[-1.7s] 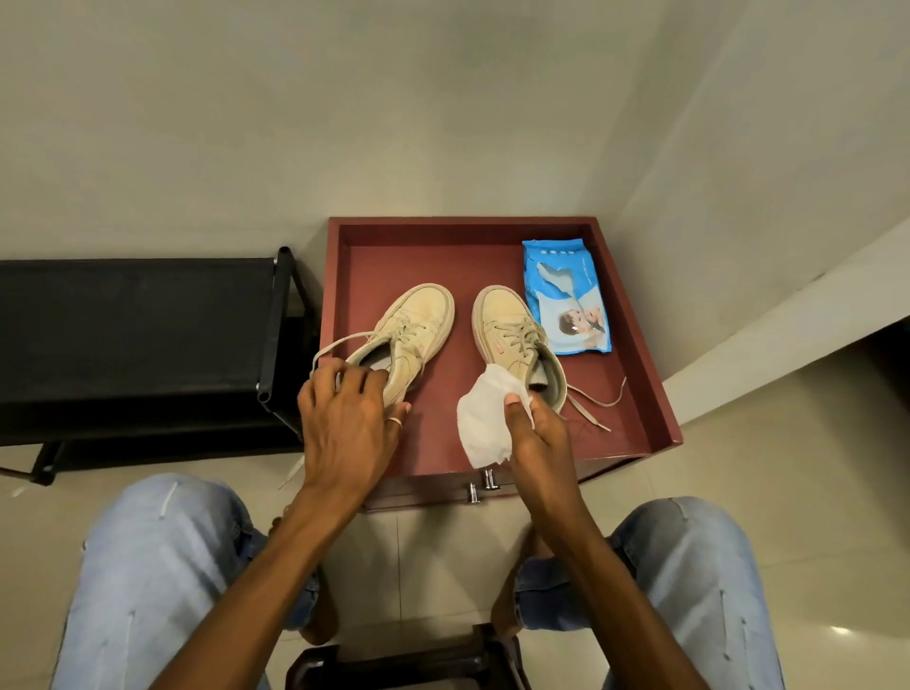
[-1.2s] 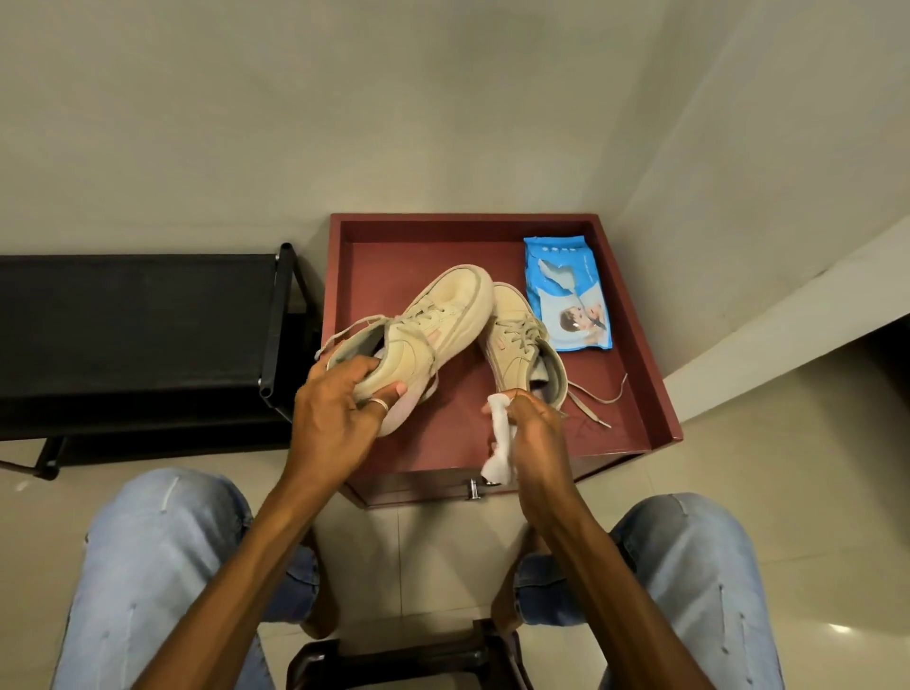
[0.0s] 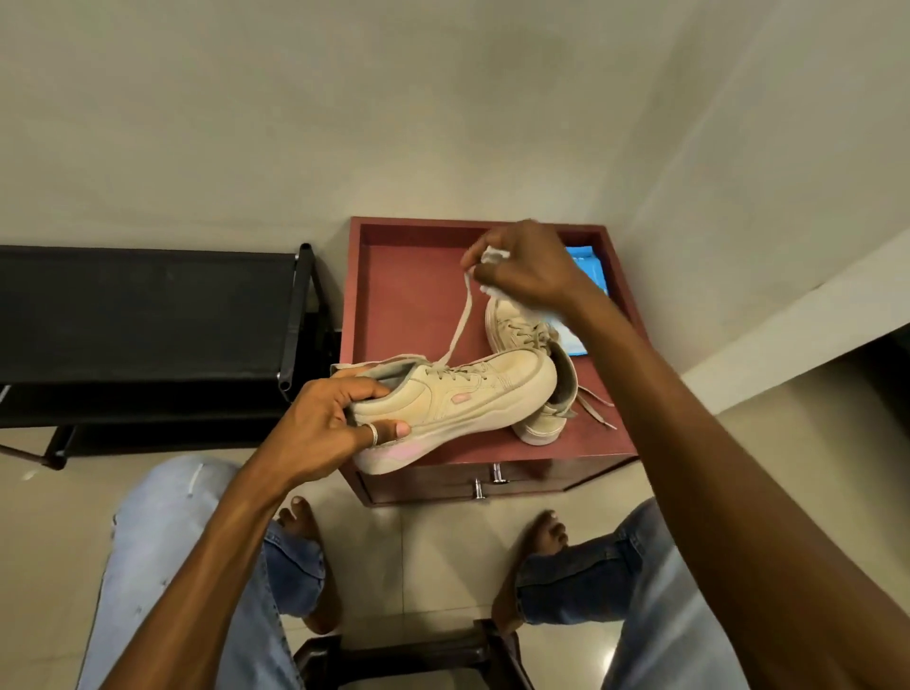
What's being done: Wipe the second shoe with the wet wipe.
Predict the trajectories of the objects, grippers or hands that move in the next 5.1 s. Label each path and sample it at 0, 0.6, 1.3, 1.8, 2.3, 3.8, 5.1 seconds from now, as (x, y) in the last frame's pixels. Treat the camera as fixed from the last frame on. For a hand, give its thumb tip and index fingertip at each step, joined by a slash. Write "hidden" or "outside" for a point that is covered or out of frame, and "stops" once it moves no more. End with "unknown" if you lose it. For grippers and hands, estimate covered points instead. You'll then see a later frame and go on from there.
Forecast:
beige sneaker with pink accents: (448, 404) (424, 376) (409, 405) (409, 398) (402, 408) (406, 393) (380, 390)
white wet wipe: (495, 273) (546, 350) (485, 439) (372, 427) (411, 377) (361, 437) (356, 404)
left hand: (407, 433)/(408, 408) (382, 398)/(385, 376) (371, 407)/(380, 401) (343, 389)/(373, 399) (348, 387)/(373, 406) (339, 364)/(379, 399) (319, 395)/(350, 368)
right hand: (480, 270)/(463, 270) (548, 334)/(533, 313) (489, 433)/(493, 407) (395, 461)/(372, 407) (432, 400)/(410, 364) (379, 470)/(360, 411) (370, 437)/(362, 383)

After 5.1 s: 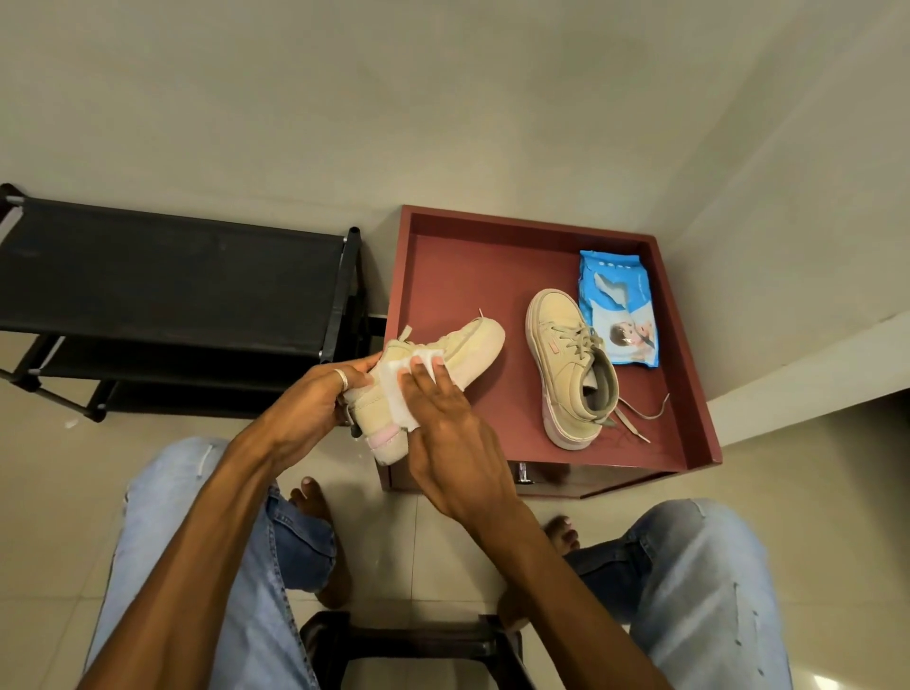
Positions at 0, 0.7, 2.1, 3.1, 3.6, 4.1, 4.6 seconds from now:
beige sneaker with pink accents: (425, 378) (426, 380) (432, 377) (444, 392) (432, 403) stops
white wet wipe: (404, 390) (385, 454) (416, 417) (450, 404) (469, 393) (497, 390) (496, 393)
left hand: (368, 377)/(397, 354) (392, 372)/(407, 374) (407, 371)/(409, 357) (408, 374)/(426, 362) (404, 379)/(415, 361) stops
right hand: (416, 423)/(409, 370) (394, 501)/(374, 453) (433, 450)/(421, 397) (470, 437)/(458, 380) (483, 427)/(472, 379) (511, 420)/(504, 378) (512, 427)/(502, 382)

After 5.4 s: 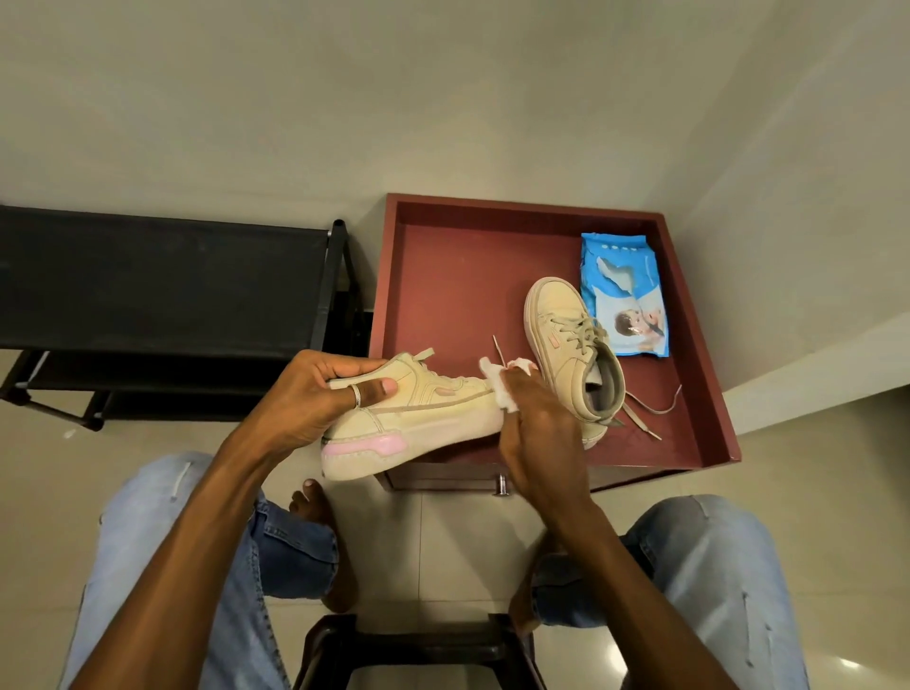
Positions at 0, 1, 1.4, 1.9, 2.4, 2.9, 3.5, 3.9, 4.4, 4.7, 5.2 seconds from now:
beige sneaker with pink accents: (422, 413) (421, 411) (422, 409) (421, 406) (422, 401) (416, 442) (426, 453) (425, 452) (429, 447) (442, 419) (444, 423)
white wet wipe: (502, 380) (502, 384) (468, 409) (454, 431) (488, 407) (443, 443) (493, 421) (416, 454) (452, 446) (492, 433) (507, 418)
left hand: (391, 387)/(399, 363) (387, 385)/(397, 361) (387, 379)/(396, 360) (387, 378)/(398, 358) (390, 380)/(400, 357) (395, 434)/(409, 403) (412, 468)/(429, 430) (409, 468)/(419, 455) (413, 451)/(430, 416) (414, 448)/(429, 422) (404, 451)/(418, 427)
right hand: (521, 407)/(511, 370) (522, 412)/(509, 373) (477, 460)/(481, 395) (462, 474)/(465, 406) (497, 447)/(494, 391) (462, 485)/(450, 419) (508, 466)/(497, 415) (422, 495)/(414, 424) (461, 488)/(447, 428) (502, 469)/(490, 419) (516, 457)/(506, 412)

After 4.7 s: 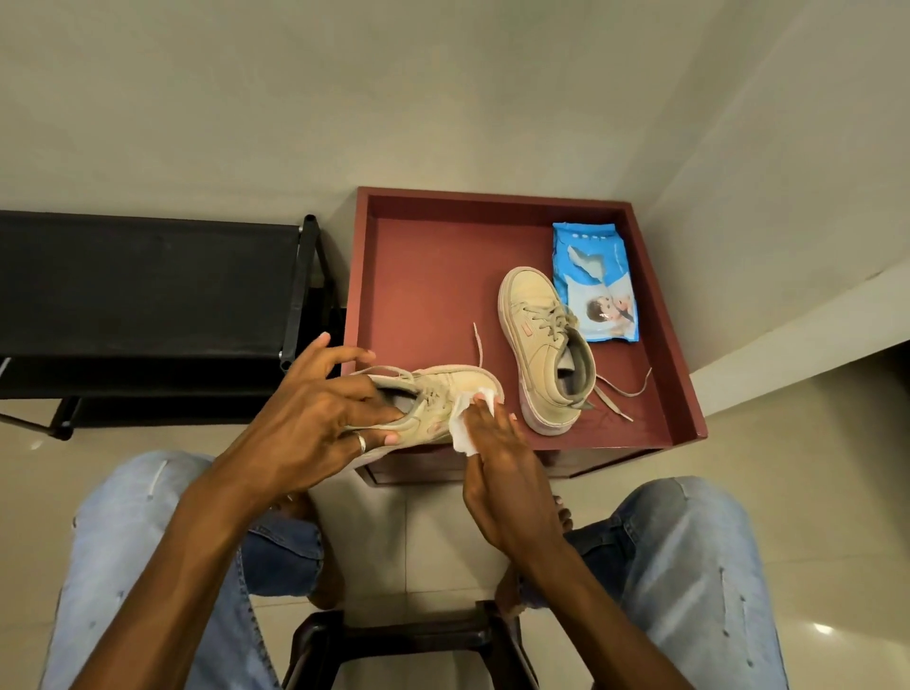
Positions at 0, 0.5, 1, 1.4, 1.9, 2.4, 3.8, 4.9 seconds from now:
beige sneaker with pink accents: (417, 408) (419, 412) (417, 414) (416, 415) (414, 414) (415, 413) (420, 370) (515, 390)
white wet wipe: (468, 421) (483, 406) (482, 410) (480, 429) (501, 405) (427, 449) (418, 427) hidden
left hand: (390, 437)/(405, 412) (380, 442)/(394, 417) (382, 441)/(393, 415) (376, 440)/(389, 414) (378, 437)/(391, 414) (383, 435)/(394, 412) (400, 379)/(400, 384) (455, 370)/(436, 305)
right hand: (478, 455)/(466, 408) (492, 443)/(482, 400) (494, 444)/(475, 408) (472, 472)/(466, 419) (492, 423)/(493, 395) (422, 464)/(411, 429) (371, 474)/(421, 392) (566, 420)/(573, 361)

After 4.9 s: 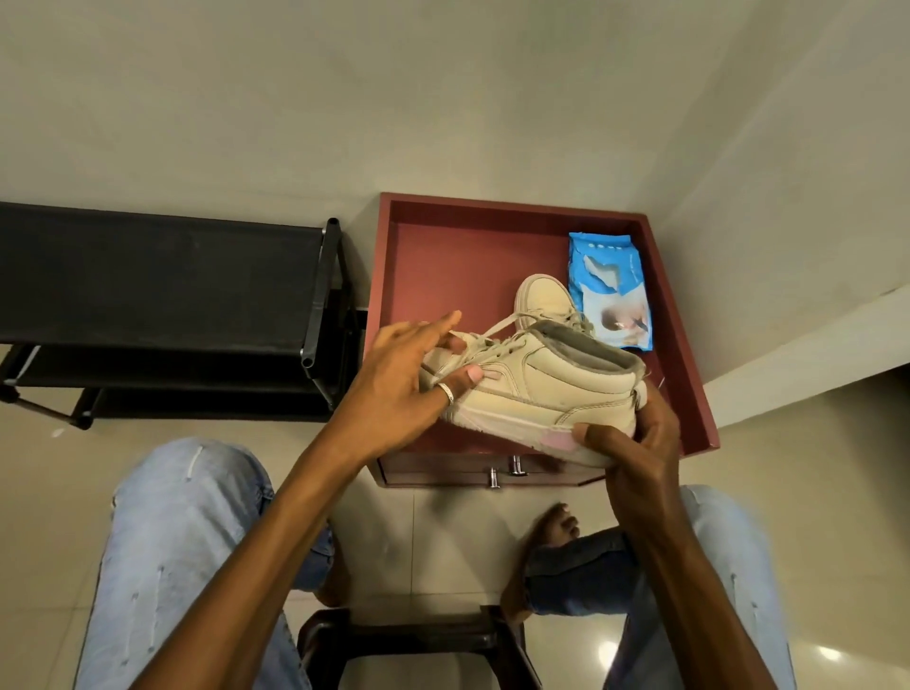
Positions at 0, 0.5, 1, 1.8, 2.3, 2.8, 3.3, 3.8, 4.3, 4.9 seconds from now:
beige sneaker with pink accents: (535, 391) (499, 423) (501, 455) (459, 444) (438, 428) (445, 432) (444, 418) (438, 421) stops
white wet wipe: hidden hidden hidden hidden (577, 363) (492, 404) (499, 373) (486, 363) (501, 356) (436, 397)
left hand: (477, 370)/(459, 307) (393, 312)/(423, 293) (447, 347)/(452, 292) (426, 516)/(439, 436) (425, 494)/(418, 427) (452, 482)/(441, 437) (423, 510)/(399, 409) (411, 501)/(415, 433) stops
right hand: (585, 422)/(592, 365) (568, 438)/(558, 374) (616, 448)/(575, 384) (532, 397)/(500, 387) (575, 361)/(570, 341) (487, 434)/(480, 382) (506, 403)/(502, 360) (491, 392)/(487, 352) (501, 373)/(489, 369) (437, 434)/(432, 392)

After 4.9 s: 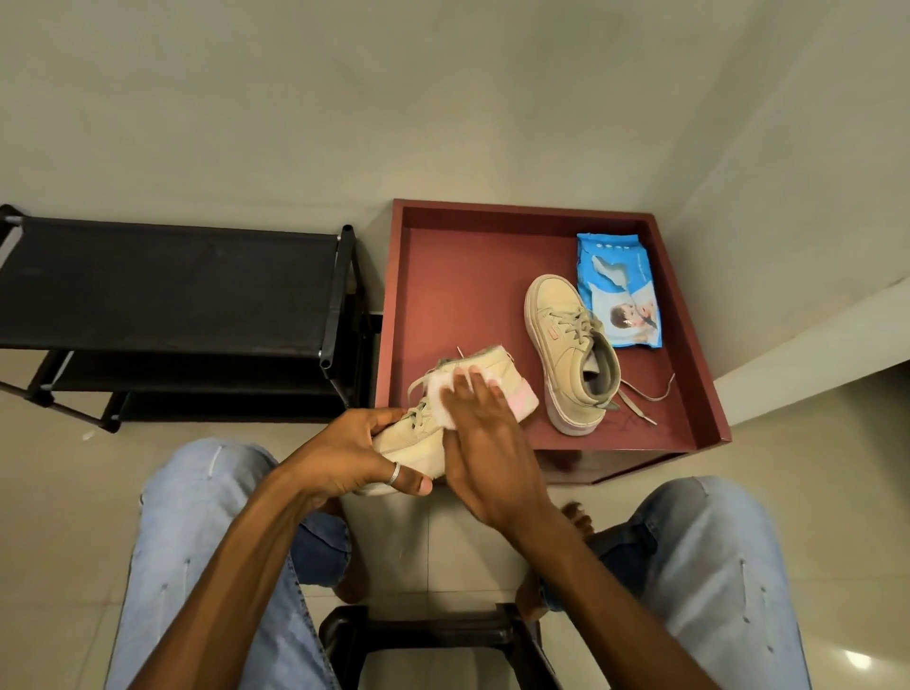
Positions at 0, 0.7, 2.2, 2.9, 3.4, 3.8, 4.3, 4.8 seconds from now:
white wet wipe: (451, 393) (450, 394) (451, 413) (511, 363) (505, 398) (482, 408) (494, 398) (437, 447)
left hand: (422, 494)/(431, 430) (422, 493)/(430, 432) (428, 489)/(431, 429) (429, 475)/(427, 416) (427, 467)/(424, 415) (435, 462)/(424, 408) (433, 458)/(425, 410) (422, 459)/(424, 420)
right hand: (452, 428)/(447, 389) (456, 432)/(444, 391) (473, 442)/(452, 395) (511, 390)/(510, 371) (500, 437)/(502, 389) (489, 443)/(486, 391) (499, 434)/(498, 386) (432, 467)/(436, 420)

